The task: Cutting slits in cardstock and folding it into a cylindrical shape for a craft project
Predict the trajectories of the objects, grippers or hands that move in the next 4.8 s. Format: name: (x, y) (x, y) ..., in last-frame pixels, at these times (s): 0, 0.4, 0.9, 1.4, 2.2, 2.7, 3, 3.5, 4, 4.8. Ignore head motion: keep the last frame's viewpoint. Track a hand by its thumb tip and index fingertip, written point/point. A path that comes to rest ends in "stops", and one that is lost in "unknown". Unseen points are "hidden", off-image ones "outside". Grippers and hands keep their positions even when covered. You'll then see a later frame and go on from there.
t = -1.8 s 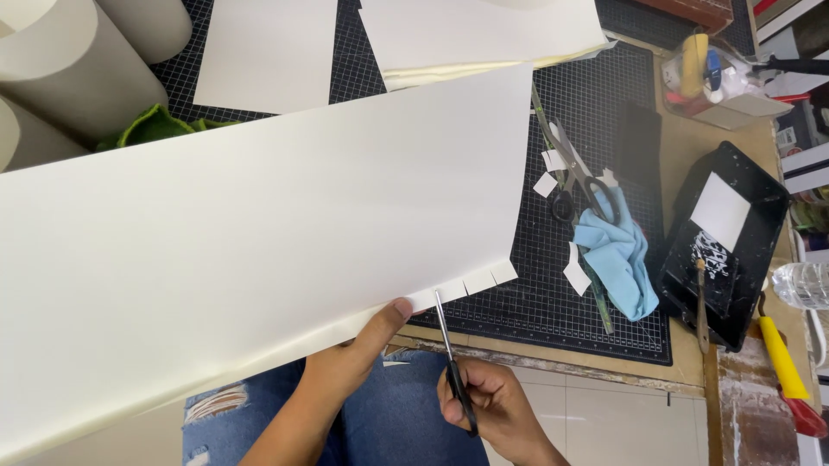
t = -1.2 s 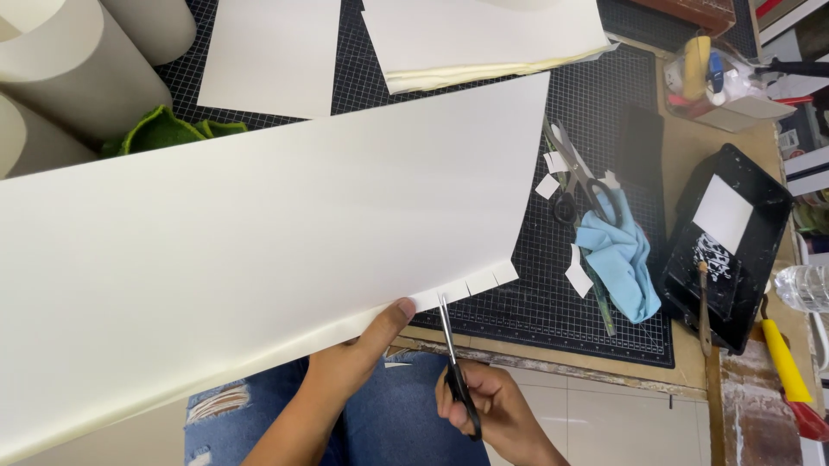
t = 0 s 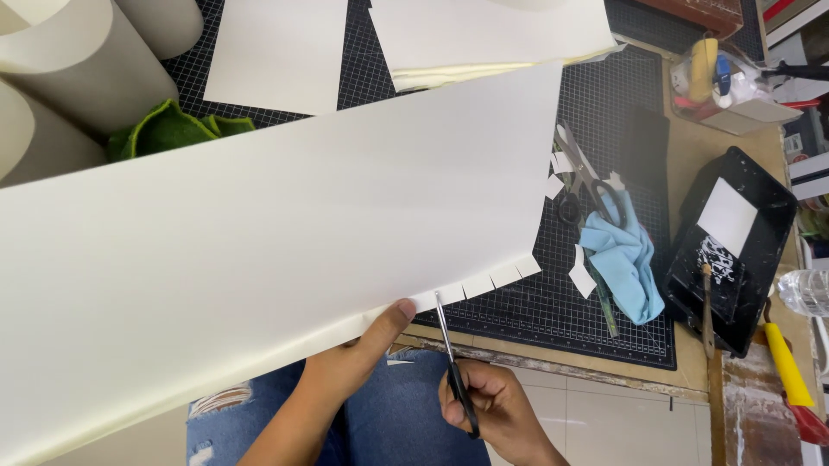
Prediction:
white cardstock sheet with slit edge: (240, 252) (240, 252) (237, 238) (238, 245) (241, 250) (257, 239) stops
right hand: (441, 404)/(453, 411) (441, 404)/(452, 413) (441, 402)/(448, 410) (437, 408)/(447, 413) (436, 414)/(440, 419) (434, 405)/(443, 412) (432, 409)/(441, 416) (426, 409)/(440, 417) (438, 393)/(441, 401) (430, 409)/(436, 418)

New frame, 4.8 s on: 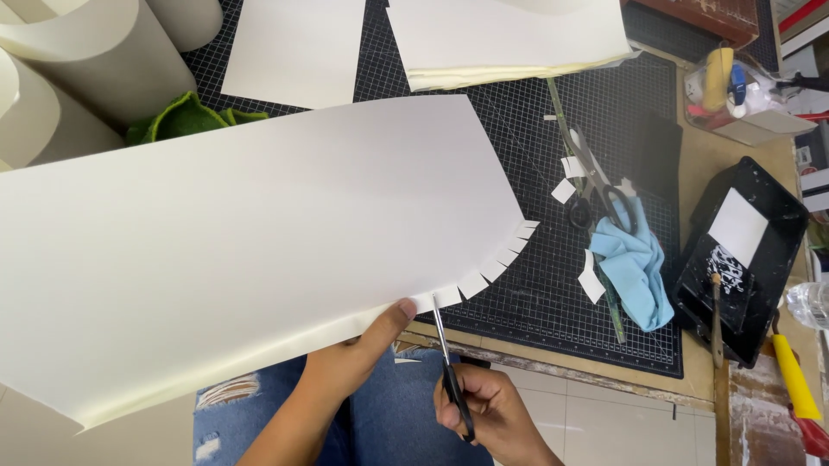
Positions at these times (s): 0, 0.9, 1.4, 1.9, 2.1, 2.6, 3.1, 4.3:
white cardstock sheet with slit edge: (272, 233) (261, 240) (258, 242) (259, 244) (262, 240) (277, 238) (282, 238) (296, 229)
left hand: (407, 303)/(404, 290) (401, 301)/(396, 285) (405, 304)/(399, 285) (405, 302)/(402, 288) (408, 301)/(404, 290) (392, 304)/(387, 295) stops

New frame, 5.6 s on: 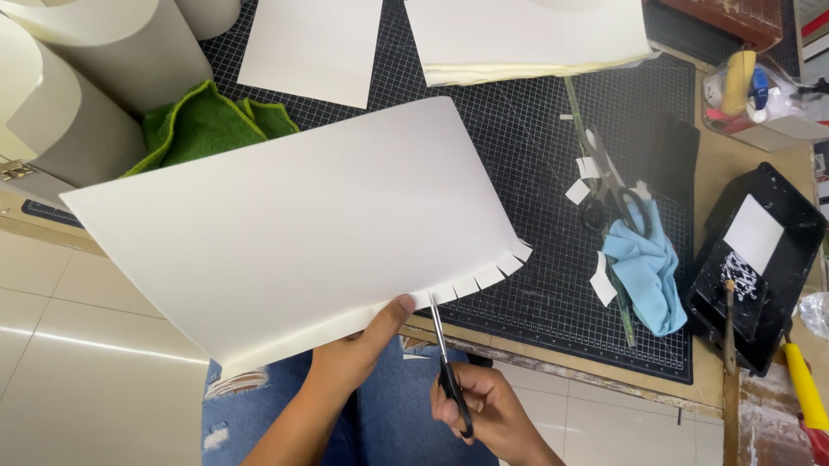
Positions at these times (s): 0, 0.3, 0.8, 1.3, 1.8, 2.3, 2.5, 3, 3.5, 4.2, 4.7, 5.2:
white cardstock sheet with slit edge: (317, 223) (320, 224) (336, 216) (341, 219) (351, 219) (355, 214) (358, 211) (370, 212) (373, 212) (381, 208) (392, 203) (397, 203)
left hand: (407, 300)/(403, 290) (409, 302)/(403, 289) (400, 301)/(393, 288) (403, 302)/(398, 287) (403, 299)/(396, 284) (397, 300)/(389, 286) (396, 299)/(387, 283) (400, 302)/(390, 286) (401, 302)/(390, 288) (400, 303)/(389, 281) (397, 299)/(382, 273) (399, 300)/(386, 274)

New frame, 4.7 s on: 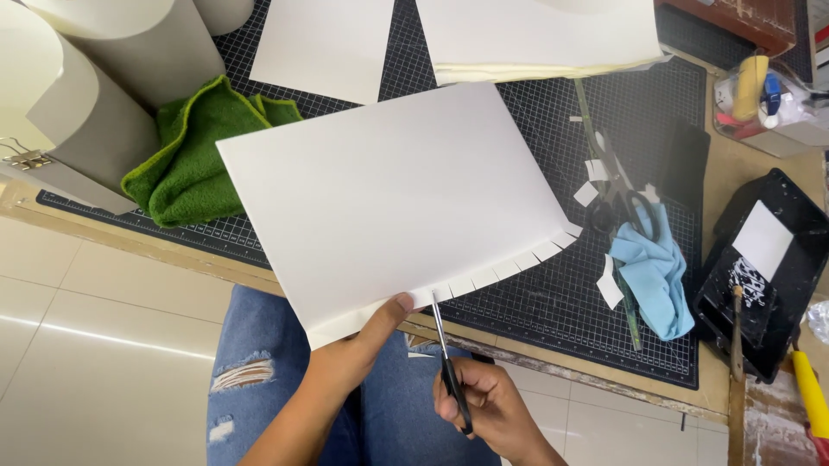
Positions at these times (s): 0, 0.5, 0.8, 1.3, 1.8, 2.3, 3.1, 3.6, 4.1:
white cardstock sheet with slit edge: (402, 202) (406, 202) (407, 202) (417, 201) (423, 194) (429, 194) (440, 194) stops
left hand: (404, 298)/(390, 272) (406, 299)/(394, 273) (407, 299)/(393, 272) (412, 300)/(399, 272) (403, 300)/(399, 288) (404, 303)/(398, 289) (402, 303)/(401, 310) (405, 300)/(405, 309) (406, 300)/(411, 303)

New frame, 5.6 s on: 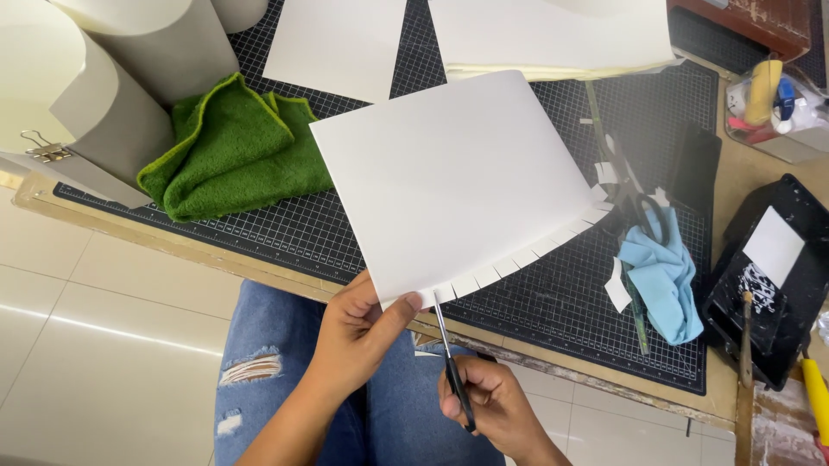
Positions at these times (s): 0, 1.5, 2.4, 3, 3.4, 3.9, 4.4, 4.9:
white cardstock sheet with slit edge: (456, 181) (461, 184) (468, 190) (468, 191) (467, 191) (465, 186) (419, 204) (511, 5)
black-handled scissors: (449, 359) (450, 353) (442, 360) (442, 362) (442, 361) (437, 366) (531, 354) (591, 303)
left hand: (415, 299)/(426, 293) (403, 291)/(415, 295) (415, 300)/(418, 283) (416, 299)/(419, 284) (413, 297)/(418, 282) (391, 288)/(395, 282) (309, 217)/(310, 203) outside
right hand: (437, 401)/(448, 409) (438, 395)/(448, 402) (432, 404)/(444, 412) (431, 404)/(442, 412) (430, 402)/(443, 411) (430, 408)/(454, 412) (520, 381)/(565, 390) (582, 327)/(601, 330)

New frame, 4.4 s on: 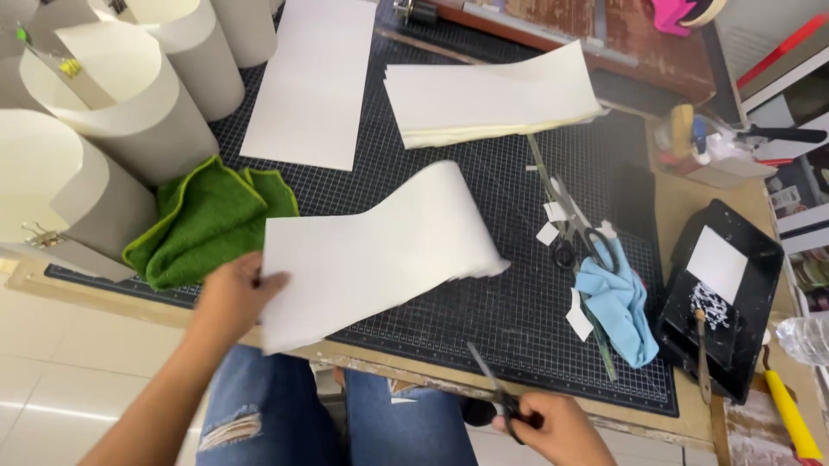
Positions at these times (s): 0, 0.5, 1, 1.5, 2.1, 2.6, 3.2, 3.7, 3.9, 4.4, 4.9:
white cardstock sheet with slit edge: (382, 256) (424, 97) (494, 82) (486, 93) (448, 76) (336, 151) (355, 161) (363, 170) (346, 161) (321, 102) (319, 109)
black-handled scissors: (500, 391) (551, 335) (550, 330) (552, 332) (556, 331) (555, 331) (561, 322) (568, 313) (568, 313) (568, 313) hidden
stack of white cardstock sheets: (490, 98) (490, 98) (490, 98) (494, 112) (473, 89) (405, 136) (406, 150) (415, 133) (390, 129) (356, 88) (342, 108)
left hand: (279, 277)/(280, 264) (291, 24)/(275, 31) (400, 82)/(400, 85) (426, 160)/(437, 109) (366, 83)/(409, 58) (356, 251)/(378, 220) (331, 164)/(301, 133) (337, 185)/(317, 168) (319, 191)/(295, 170) (296, 145)/(258, 95) outside
right hand: (494, 420)/(537, 424) (550, 360)/(567, 361) (550, 358)/(568, 359) (545, 362)/(566, 360) (553, 357)/(570, 357) (549, 357)/(566, 356) (520, 287)/(521, 268) (389, 181)/(421, 180) (383, 188)/(405, 171) (364, 133)/(381, 117) (383, 156)/(395, 138)

